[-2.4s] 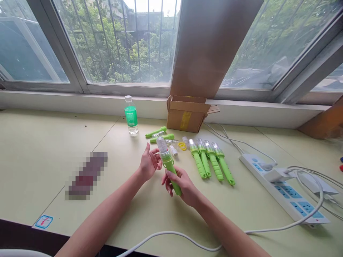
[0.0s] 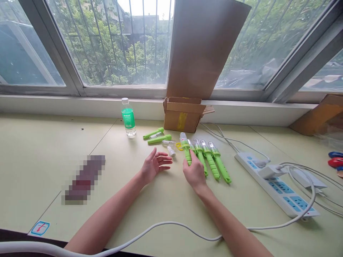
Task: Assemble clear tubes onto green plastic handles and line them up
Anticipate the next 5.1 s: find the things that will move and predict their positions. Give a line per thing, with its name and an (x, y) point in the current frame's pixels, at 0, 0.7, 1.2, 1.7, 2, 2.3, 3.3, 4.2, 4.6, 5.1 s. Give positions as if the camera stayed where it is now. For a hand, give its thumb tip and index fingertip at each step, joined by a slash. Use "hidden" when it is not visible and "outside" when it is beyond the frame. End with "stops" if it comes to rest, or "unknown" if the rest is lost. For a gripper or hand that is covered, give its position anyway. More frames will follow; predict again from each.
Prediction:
green handle with clear tube: (187, 152) (189, 150) (188, 151) (188, 151) (188, 151) (188, 151) (190, 159) stops
small translucent white cylinder: (185, 138) (185, 138) (185, 138) (185, 138) (185, 138) (185, 138) (185, 138) (180, 133) (177, 131) (166, 144)
left hand: (157, 148)/(167, 156) (159, 150)/(169, 157) (160, 150)/(169, 157) (159, 151)/(169, 158) (159, 151)/(169, 158) (160, 151)/(169, 158) (166, 156)/(170, 160) stops
right hand: (186, 159)/(190, 149) (192, 164)/(186, 150) (191, 165)/(185, 152) (187, 162)/(187, 153) (185, 162)/(185, 153) (185, 162)/(185, 153) (188, 142)/(188, 137) (188, 134)/(187, 132) (181, 138)/(179, 133) (177, 155)/(174, 141)

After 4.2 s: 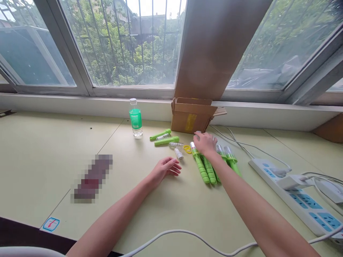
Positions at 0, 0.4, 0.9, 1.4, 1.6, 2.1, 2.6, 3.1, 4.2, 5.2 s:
small translucent white cylinder: (192, 137) (191, 135) (180, 148) (170, 159) (171, 160) (171, 160) (171, 161) (171, 161) (173, 163) (181, 163)
left hand: (176, 160)/(179, 165) (176, 160)/(179, 165) (176, 161)/(179, 165) (175, 160)/(171, 156) (172, 158)/(169, 155) (170, 155)/(166, 153) (168, 157)/(167, 155) (170, 164)/(171, 158) (170, 162)/(171, 158) (159, 148)/(159, 143)
right hand: (196, 137)/(195, 134) (190, 140)/(187, 135) (186, 158)/(182, 144) (176, 166)/(171, 156) (176, 165)/(172, 158) (177, 165)/(173, 160) stops

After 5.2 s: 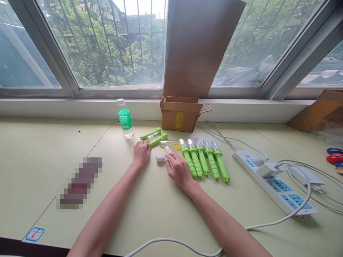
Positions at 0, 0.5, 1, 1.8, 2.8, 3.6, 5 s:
green plastic handle: (157, 141) (154, 135) (179, 146) (191, 145) (176, 149) (168, 151) (164, 155)
yellow ring: (176, 145) (176, 145) (176, 145) (176, 145) (158, 144) (150, 149) (153, 147)
left hand: (150, 148)/(150, 143) (147, 143)/(147, 140) (168, 159)/(169, 152) (175, 148)/(174, 145) (159, 148)/(159, 144) (151, 147)/(149, 145) (151, 147)/(150, 147)
right hand: (169, 162)/(164, 158) (169, 162)/(164, 155) (175, 160)/(174, 144) (182, 155)/(182, 148) (178, 161)/(170, 153) (174, 165)/(165, 159) (172, 167)/(162, 163)

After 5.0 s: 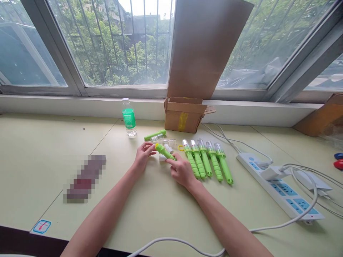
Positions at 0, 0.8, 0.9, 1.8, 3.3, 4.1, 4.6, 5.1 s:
left hand: (155, 146)/(154, 147) (160, 150)/(159, 144) stops
right hand: (175, 167)/(165, 163) (175, 167)/(165, 163) (175, 167)/(165, 162) (174, 168)/(166, 164) (175, 167)/(162, 158) (174, 165)/(164, 152) stops

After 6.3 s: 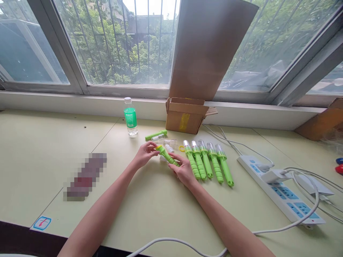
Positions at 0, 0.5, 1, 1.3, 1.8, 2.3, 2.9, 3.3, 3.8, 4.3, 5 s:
right hand: (168, 164)/(168, 154) (169, 164)/(169, 154) (170, 164)/(169, 153) (170, 164)/(169, 153) (169, 165)/(168, 154) (170, 163)/(169, 153) (172, 163)/(168, 154) (173, 162)/(167, 155) (171, 159)/(169, 161) stops

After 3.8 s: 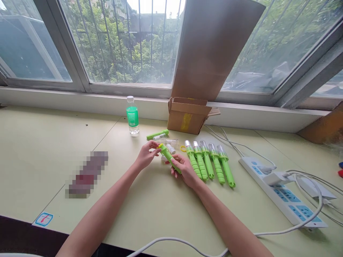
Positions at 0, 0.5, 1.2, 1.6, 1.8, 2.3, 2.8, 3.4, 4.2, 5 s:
left hand: (162, 150)/(159, 148) (166, 154)/(161, 149) (167, 156)/(163, 148) (166, 155)/(163, 150) (166, 154)/(163, 149) (166, 154)/(163, 149) (166, 156)/(163, 150) stops

